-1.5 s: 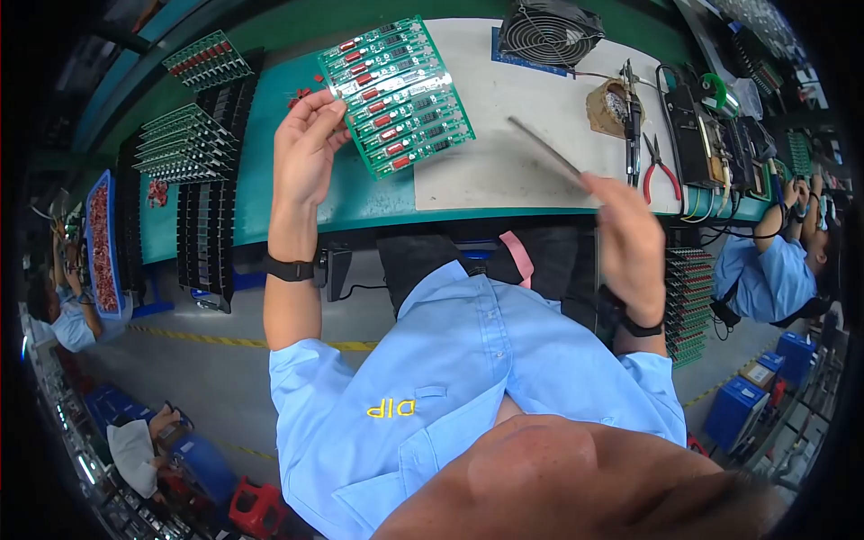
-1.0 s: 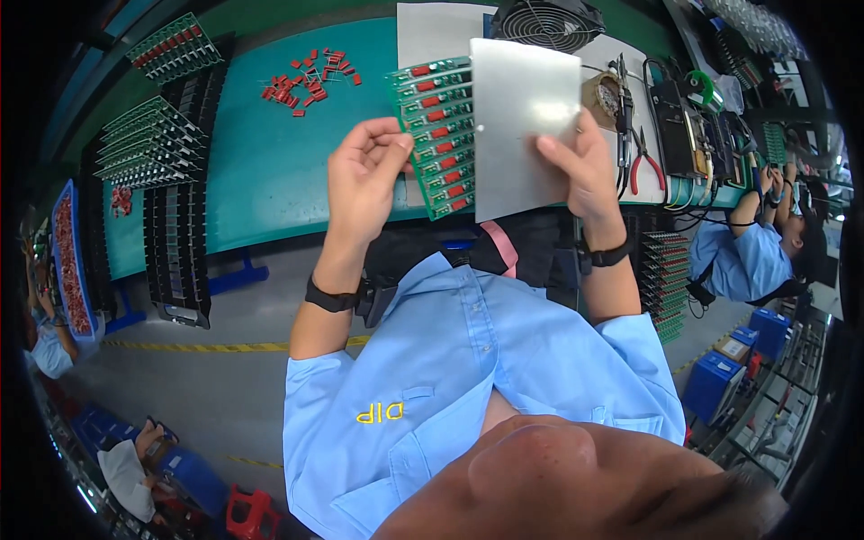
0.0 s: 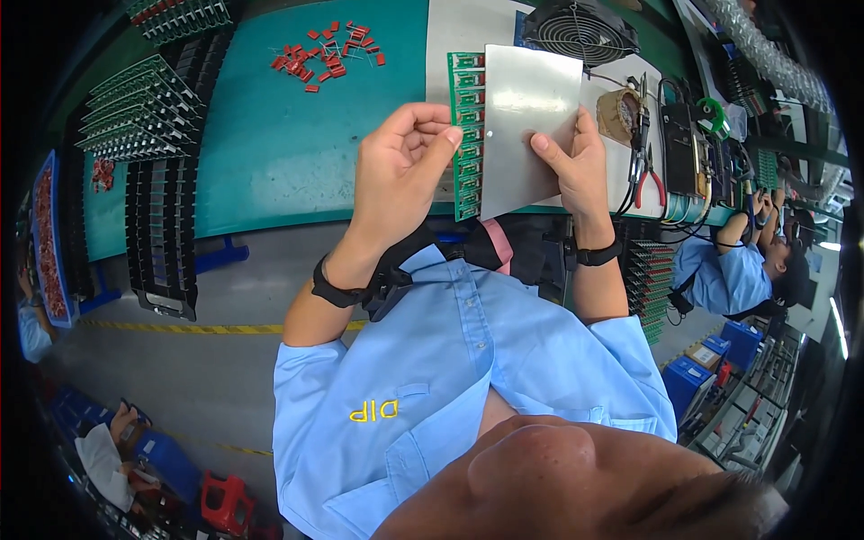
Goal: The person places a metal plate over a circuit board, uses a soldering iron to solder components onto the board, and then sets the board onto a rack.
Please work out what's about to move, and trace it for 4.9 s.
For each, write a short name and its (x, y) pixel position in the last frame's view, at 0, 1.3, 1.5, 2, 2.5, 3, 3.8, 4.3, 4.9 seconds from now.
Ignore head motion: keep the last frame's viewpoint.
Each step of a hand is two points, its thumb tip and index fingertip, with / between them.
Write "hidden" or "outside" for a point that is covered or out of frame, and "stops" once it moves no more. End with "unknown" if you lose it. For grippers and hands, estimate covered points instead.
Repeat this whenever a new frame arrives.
green circuit board panel: (468, 135) (561, 151) (551, 147) (520, 161) (515, 128) (505, 130) (502, 132) (506, 135) (498, 133)
metal plate with orange side: (529, 130) (572, 187) (553, 208) (512, 231) (481, 190) (510, 189) stops
black soldering iron: (639, 142) (639, 142) (639, 142) (639, 142) (639, 142) (639, 142) (660, 189) (655, 171) (653, 170)
left hand: (457, 131)/(454, 116) (512, 116)/(515, 113) (513, 84)/(508, 94) (506, 169)/(502, 112) (488, 142)/(511, 76) (477, 137)/(496, 68) (475, 145)/(491, 72) (476, 149)/(493, 74) unknown
right hand: (529, 136)/(544, 96) (587, 174)/(616, 165) (572, 184)/(586, 174) (509, 231)/(523, 204) (474, 211)/(493, 171) (629, 169)/(608, 139) (640, 187)/(654, 179) (641, 176)/(643, 164) (640, 175)/(640, 162)

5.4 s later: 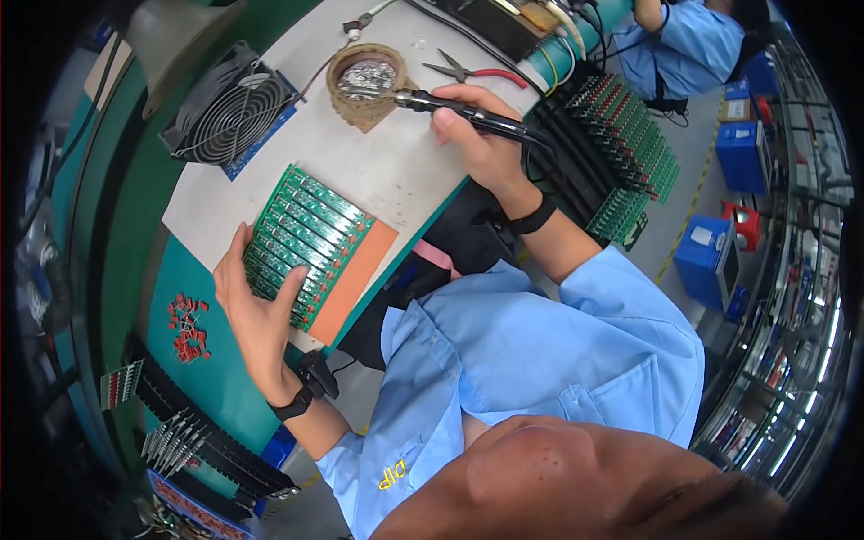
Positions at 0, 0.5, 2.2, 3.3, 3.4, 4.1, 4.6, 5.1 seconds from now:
black soldering iron: (452, 109) (465, 117) (447, 108) (440, 123) stops
right hand: (434, 115)/(433, 92) (437, 123)/(434, 96) (461, 102)/(442, 83) (431, 137)/(438, 99) (431, 136)/(437, 99) (423, 140)/(431, 102) stops

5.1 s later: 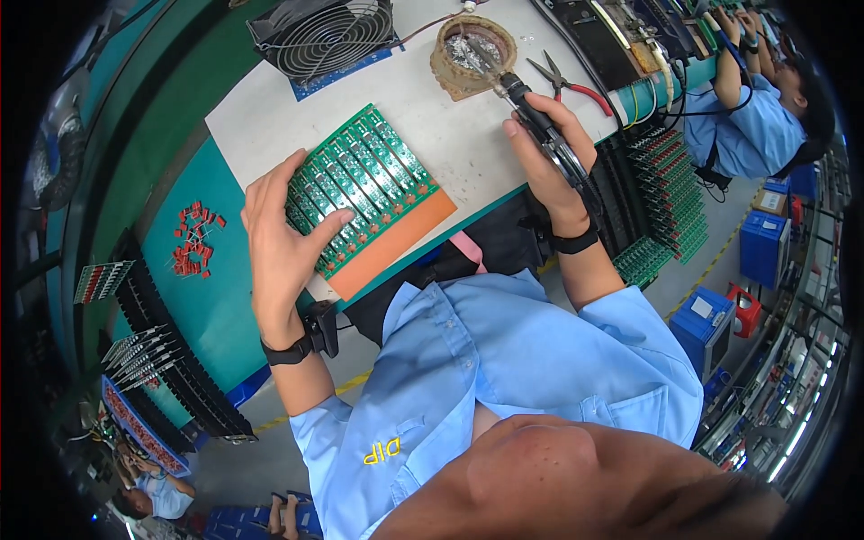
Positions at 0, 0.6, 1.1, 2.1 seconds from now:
black soldering iron: (535, 119) (541, 112) (486, 178) (498, 161)
left hand: (345, 218)/(303, 156) (345, 215)/(305, 155) (338, 221)/(282, 160) (374, 156)/(353, 110)
right hand: (503, 126)/(523, 93) (508, 122)/(530, 89) (462, 198)/(473, 151) (480, 188)/(481, 143)

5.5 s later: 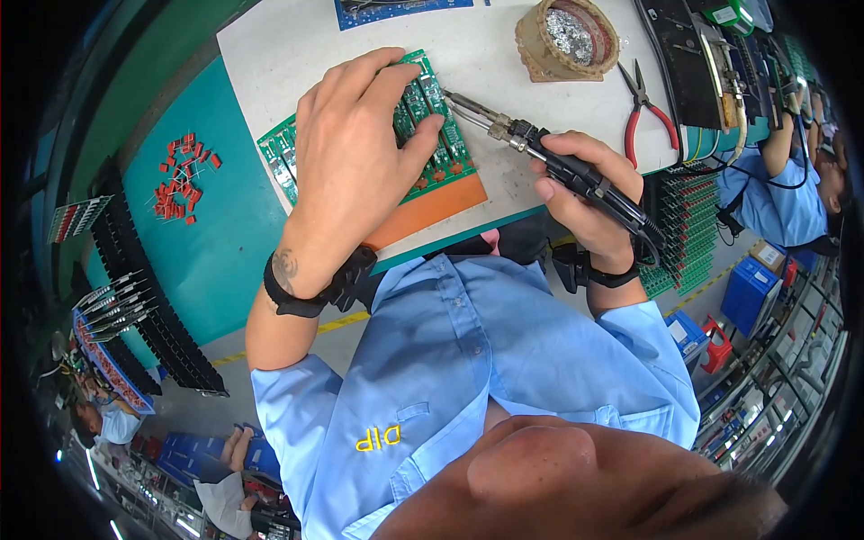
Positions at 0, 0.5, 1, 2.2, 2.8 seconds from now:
green circuit board panel: hidden hidden (405, 134) (405, 140) (386, 127)
right hand: (534, 188)/(541, 140) (534, 188)/(540, 141) (535, 187)/(540, 141) (530, 161)/(547, 115) (538, 166)/(544, 124)

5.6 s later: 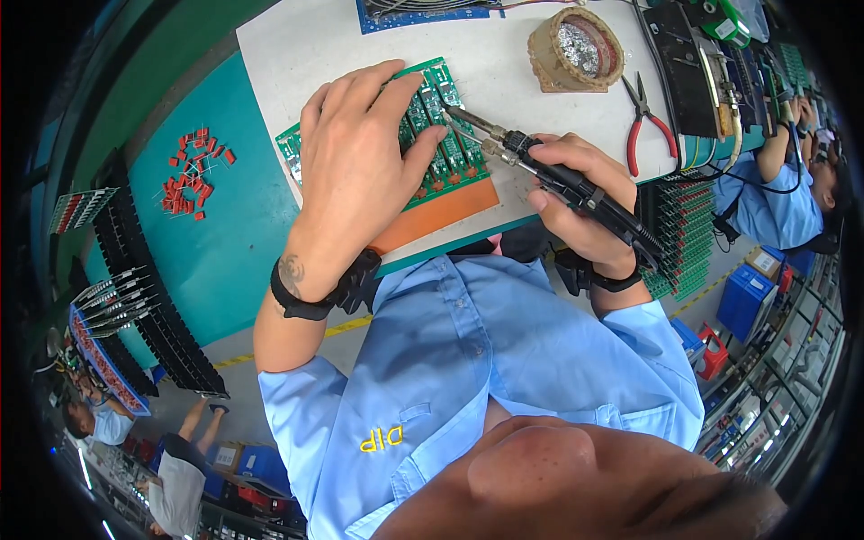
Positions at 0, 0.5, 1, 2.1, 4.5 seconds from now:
black soldering iron: (553, 171) (554, 171) (568, 172) (539, 172) (524, 174)
right hand: (530, 196)/(533, 152) (532, 196)/(533, 150) (540, 196)/(543, 150) (521, 198)/(517, 152) (508, 197)/(500, 153)

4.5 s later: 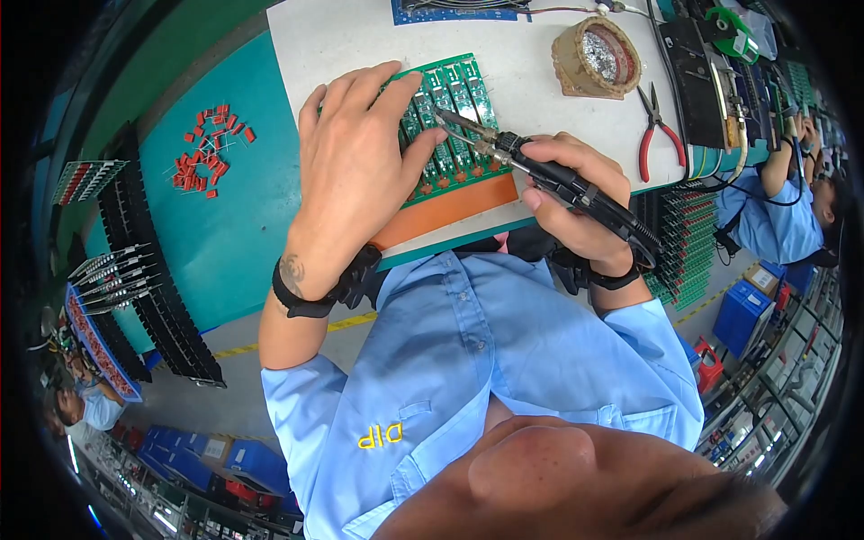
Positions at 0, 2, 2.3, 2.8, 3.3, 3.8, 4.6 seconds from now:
black soldering iron: (544, 171) (549, 171) (566, 177) (641, 157) (629, 171) (648, 149) (531, 180)
right hand: (527, 194)/(523, 149) (528, 193)/(527, 145) (546, 197)/(550, 150) (608, 160)/(639, 132) (600, 173)/(631, 145) (610, 156)/(637, 126) (515, 201)/(511, 157)

